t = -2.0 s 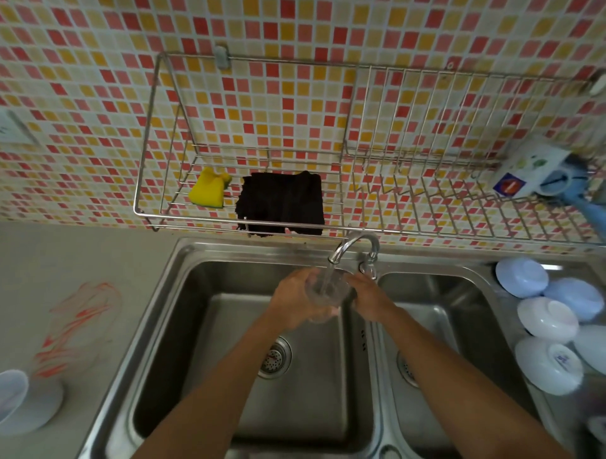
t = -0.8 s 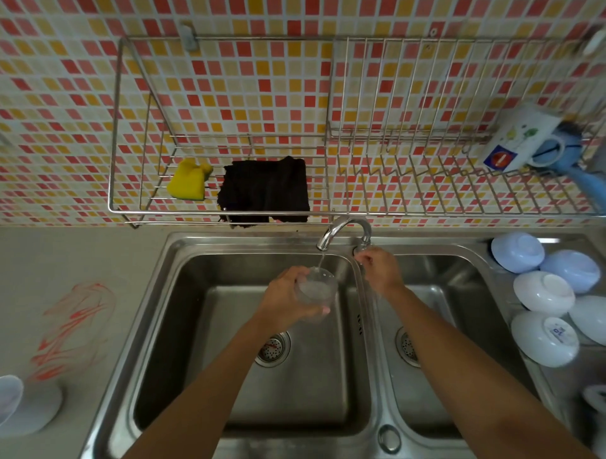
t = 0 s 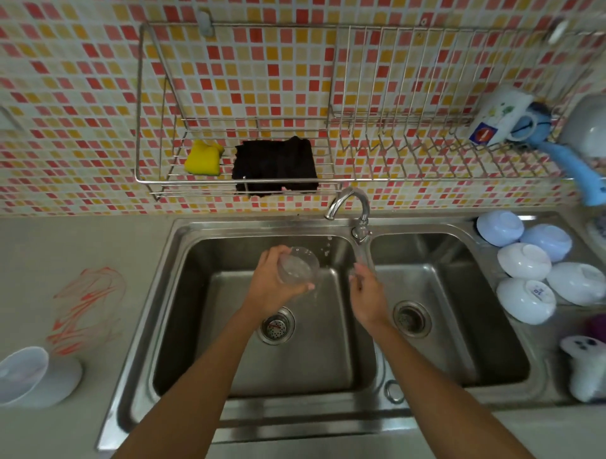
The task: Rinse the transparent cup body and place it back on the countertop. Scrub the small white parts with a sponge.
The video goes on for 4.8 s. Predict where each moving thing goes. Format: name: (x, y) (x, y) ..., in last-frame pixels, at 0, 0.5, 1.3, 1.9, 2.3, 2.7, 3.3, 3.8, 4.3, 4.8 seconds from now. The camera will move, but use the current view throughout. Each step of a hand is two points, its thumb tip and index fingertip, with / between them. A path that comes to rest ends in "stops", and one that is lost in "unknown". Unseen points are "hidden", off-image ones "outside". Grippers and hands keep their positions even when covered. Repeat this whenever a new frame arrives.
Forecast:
transparent cup: (298, 270) (249, 342) (219, 339) (195, 345) outside outside outside outside stops
white cylindrical container: (38, 379) (38, 379) (38, 379) (38, 379) (38, 379) (14, 383) (22, 379) (39, 371) (43, 373) (35, 374)
small white stick: hidden hidden (18, 376) (18, 376) (18, 376) (18, 376) (18, 376) (12, 373) outside (147, 269)
left hand: (313, 288)/(291, 251) (251, 362)/(245, 320) (227, 359)/(245, 341) (211, 366)/(184, 321) (0, 390)/outside outside outside outside/(13, 370) outside (123, 254)/(130, 252)
right hand: (352, 276)/(354, 265) (292, 375)/(290, 372) (294, 374)/(293, 385) (294, 370)/(291, 367) (147, 376)/(155, 349) (5, 415)/(7, 363) outside/(8, 355) outside/(28, 351) (1, 416)/(66, 328) (158, 182)/(159, 152)

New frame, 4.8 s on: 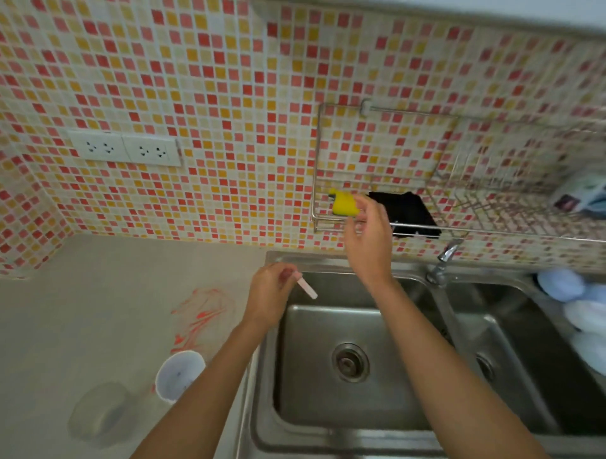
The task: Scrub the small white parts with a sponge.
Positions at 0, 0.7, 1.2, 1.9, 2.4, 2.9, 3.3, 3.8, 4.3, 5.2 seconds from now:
small white stick: (307, 288) (337, 271) (368, 281) (378, 284) (379, 287) (384, 281) (388, 276) (384, 280) (376, 283) (381, 279)
yellow and green sponge: (345, 203) (343, 179) (365, 273) (373, 279) (370, 285) (366, 273) (384, 270) (376, 274) (368, 277) (368, 275)
left hand: (298, 273)/(298, 272) (325, 273)/(325, 269) (363, 283)/(369, 282) (372, 281)/(378, 285) (373, 280)/(383, 291) (379, 278)/(384, 277) (380, 277)/(387, 277) (381, 278)/(378, 275) stops
right hand: (350, 217)/(355, 195) (356, 181)/(356, 174) (382, 290)/(376, 267) (384, 293)/(385, 269) (386, 291)/(385, 276) (388, 286)/(385, 265) (398, 283)/(400, 260) (394, 284)/(394, 273) (385, 291)/(386, 270) (388, 284)/(383, 272)

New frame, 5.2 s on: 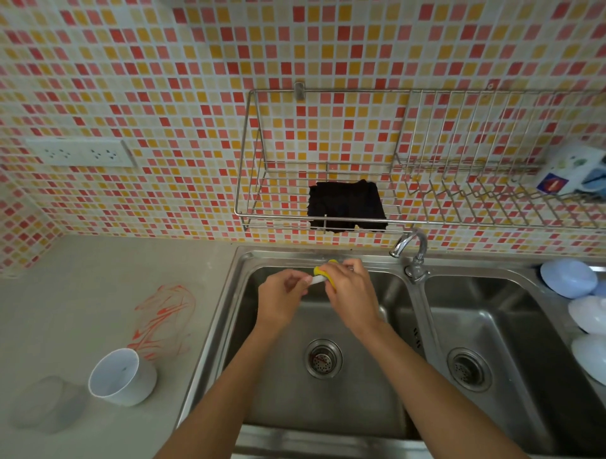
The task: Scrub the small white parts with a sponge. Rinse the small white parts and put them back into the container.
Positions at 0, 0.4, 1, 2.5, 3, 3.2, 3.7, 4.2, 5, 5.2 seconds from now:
small white stick: (317, 279) (308, 279) (305, 289) (339, 292) (386, 287) (390, 276) (398, 270) (397, 278) (359, 285) (340, 289)
yellow and green sponge: (326, 273) (316, 270) (320, 283) (356, 287) (423, 276) (415, 276) (428, 280) (433, 290) (393, 306) (384, 300)
left hand: (309, 277)/(309, 278) (306, 275)/(310, 282) (294, 279)/(300, 292) (331, 288)/(333, 295) (377, 287)/(375, 284) (383, 278)/(381, 272) (393, 271)/(395, 264) (399, 268)/(394, 265) (351, 280)/(347, 275) (330, 284)/(329, 280)
right hand: (328, 284)/(321, 271) (314, 287)/(310, 265) (320, 299)/(313, 278) (352, 303)/(350, 281) (424, 281)/(424, 269) (416, 282)/(415, 263) (427, 285)/(429, 263) (434, 294)/(438, 276) (384, 292)/(383, 285) (376, 281)/(370, 278)

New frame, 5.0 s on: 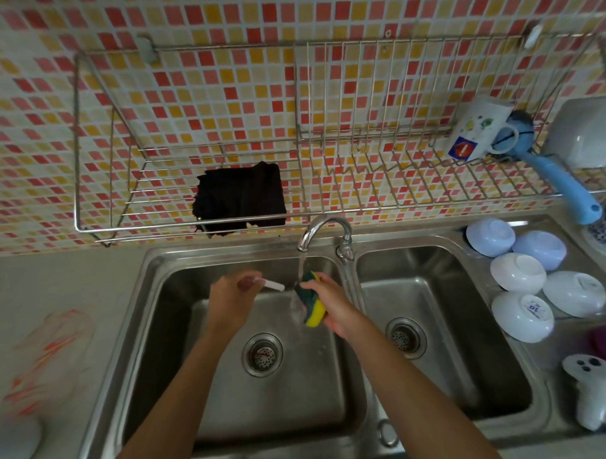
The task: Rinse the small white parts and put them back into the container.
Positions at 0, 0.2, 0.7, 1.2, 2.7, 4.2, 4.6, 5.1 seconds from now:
white cylindrical container: (17, 438) (17, 438) (17, 438) (17, 438) (17, 438) (17, 438) outside (3, 438)
small white stick: (272, 285) (250, 293) (257, 294) (268, 294) (78, 259) outside outside outside
yellow and green sponge: (312, 302) (301, 297) (307, 300) (337, 271) (192, 253) (166, 196) stops
left hand: (261, 281)/(258, 275) (237, 289)/(237, 284) (246, 290)/(244, 285) (256, 288)/(256, 284) (52, 257)/(50, 252) outside outside outside
right hand: (301, 287)/(302, 279) (292, 277)/(287, 273) (297, 269)/(289, 280) (332, 246)/(327, 250) (199, 225)/(186, 223) (55, 280)/(57, 239) outside outside

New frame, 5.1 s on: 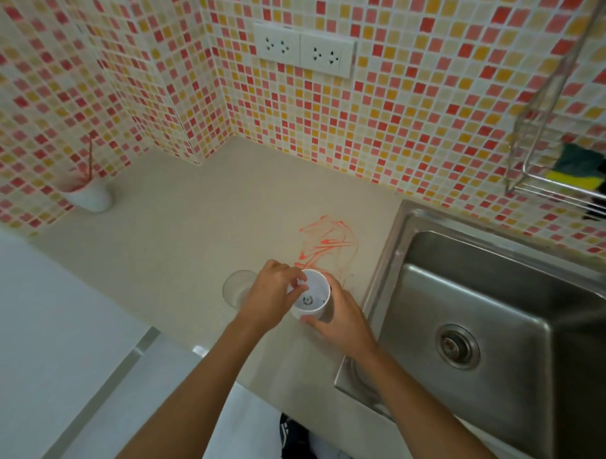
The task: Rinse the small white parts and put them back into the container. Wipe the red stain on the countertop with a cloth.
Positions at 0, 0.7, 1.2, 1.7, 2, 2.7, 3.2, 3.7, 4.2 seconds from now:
transparent cup: (239, 289) (239, 289) (246, 294) (249, 299) (250, 310) (250, 312) hidden hidden hidden
white cylindrical container: (312, 294) (314, 294) (299, 290) (247, 278) (241, 283) (249, 286) (254, 283) stops
small white stick: (301, 285) (308, 287) (275, 279) hidden hidden hidden hidden hidden hidden
black cloth: (598, 197) (598, 197) (598, 197) (598, 197) (598, 197) (598, 197) (598, 197) (598, 197) outside
left hand: (306, 281)/(304, 277) (310, 285)/(310, 277) (254, 321)/(229, 280) (266, 308)/(252, 275) (264, 313)/(244, 271) (267, 312)/(249, 276) (217, 277)/(199, 239) (604, 222)/(595, 156) outside
right hand: (296, 314)/(312, 272) (294, 313)/(316, 277) (290, 312)/(307, 273) (246, 296)/(244, 248) (225, 290)/(233, 252) (259, 263)/(251, 262) (309, 249)/(324, 226) outside (597, 177)/outside

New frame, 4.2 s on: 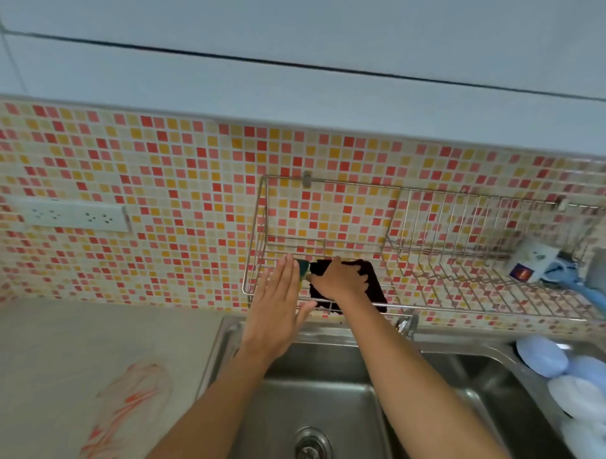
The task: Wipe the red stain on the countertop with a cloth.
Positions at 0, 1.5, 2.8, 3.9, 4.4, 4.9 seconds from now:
white cylindrical container: outside outside (4, 366) (3, 362) outside (9, 345)
black cloth: (350, 284) outside outside (122, 451) (151, 371) (120, 397)
left hand: (314, 300)/(293, 265) outside (31, 388)/(3, 349) (28, 376)/(2, 345) (25, 364)/(2, 339) (35, 352)/(9, 330)
right hand: (307, 276)/(339, 259) outside outside (59, 452)/(93, 417) (107, 364)/(133, 344) (80, 385)/(99, 364)

